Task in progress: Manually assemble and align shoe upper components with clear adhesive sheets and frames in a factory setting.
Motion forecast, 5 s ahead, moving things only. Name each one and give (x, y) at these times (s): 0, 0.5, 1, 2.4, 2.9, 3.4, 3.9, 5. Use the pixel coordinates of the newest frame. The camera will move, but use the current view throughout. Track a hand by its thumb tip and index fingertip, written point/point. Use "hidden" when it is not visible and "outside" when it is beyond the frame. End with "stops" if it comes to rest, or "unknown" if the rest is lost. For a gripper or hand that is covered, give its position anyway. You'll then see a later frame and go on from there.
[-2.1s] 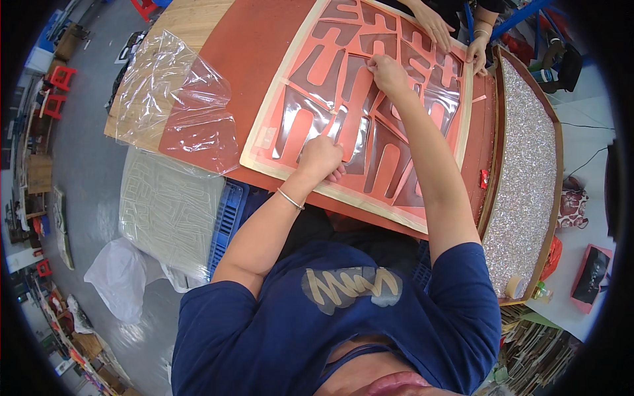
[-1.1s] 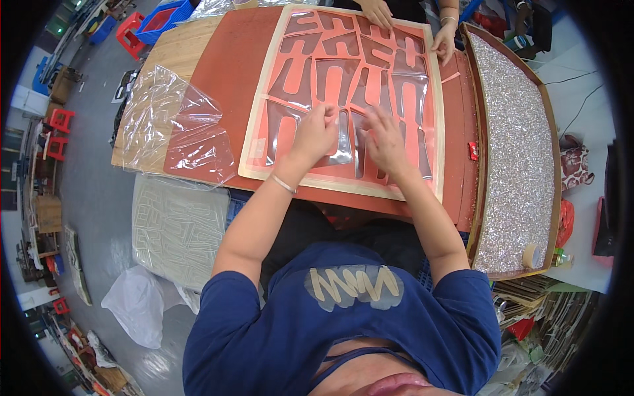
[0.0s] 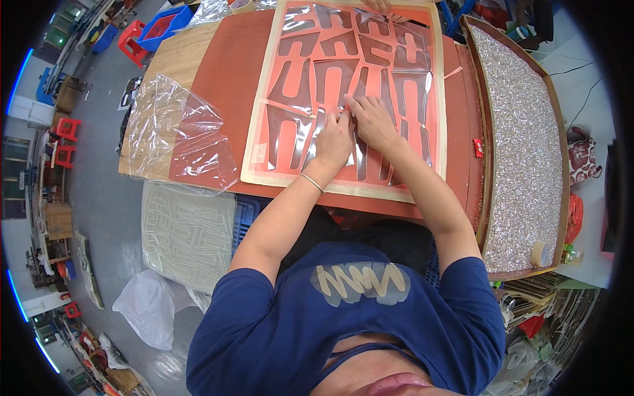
pink cut-out stencil sheet with clear film and taped border: (349, 94) (349, 94) (349, 94) (349, 94) (349, 94) (361, 105) (366, 101) (356, 86)
left hand: (353, 128)/(347, 116) (347, 114)/(346, 101) (349, 121)/(350, 105) (348, 122)/(347, 111) (347, 122)/(347, 113) (328, 103)/(327, 102) (429, 161)/(418, 170) (363, 86)/(383, 94)
right hand: (355, 115)/(350, 103) (356, 113)/(358, 106) (355, 114)/(354, 95) (303, 67)/(309, 53) (410, 118)/(432, 98) (437, 191)/(439, 183) (426, 193)/(437, 181) (434, 188)/(433, 187)

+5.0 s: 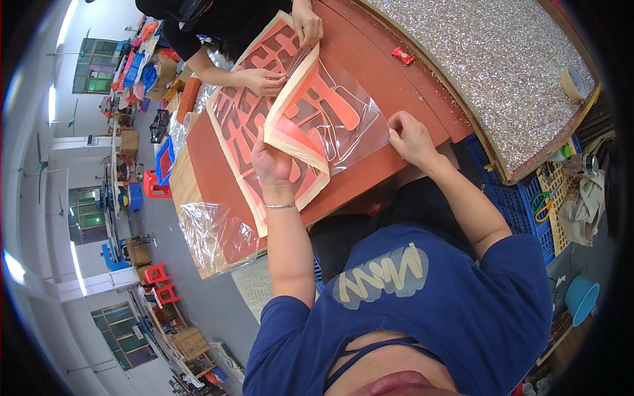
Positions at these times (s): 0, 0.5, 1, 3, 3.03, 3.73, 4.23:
pink cut-out stencil sheet with clear film and taped border: (277, 117) (289, 127) (288, 132) (285, 127) (285, 124) (259, 119) outside
left hand: (255, 130)/(272, 118) (395, 173)/(361, 136) (413, 190)/(383, 148) (264, 208)/(251, 213) (263, 209)/(253, 213) (256, 223)/(253, 192) (485, 92)/(487, 62)
right hand: (393, 131)/(394, 131) (409, 133)/(406, 123) (395, 134)/(387, 113) (360, 162)/(357, 128) (363, 165)/(359, 131) (342, 203)/(354, 201) (539, 56)/(537, 66)

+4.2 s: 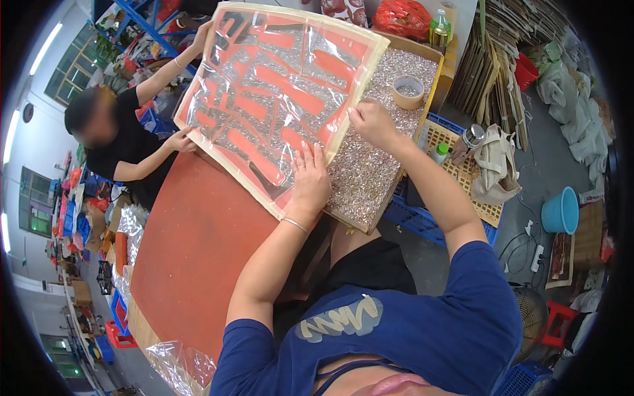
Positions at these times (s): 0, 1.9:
pink cut-out stencil sheet with clear film and taped border: (277, 97) (291, 108)
roll of beige masking tape: (407, 92) (323, 49)
left hand: (326, 170)/(316, 145) (329, 175)/(303, 151)
right hand: (351, 109)/(356, 117) (321, 63)/(320, 45)

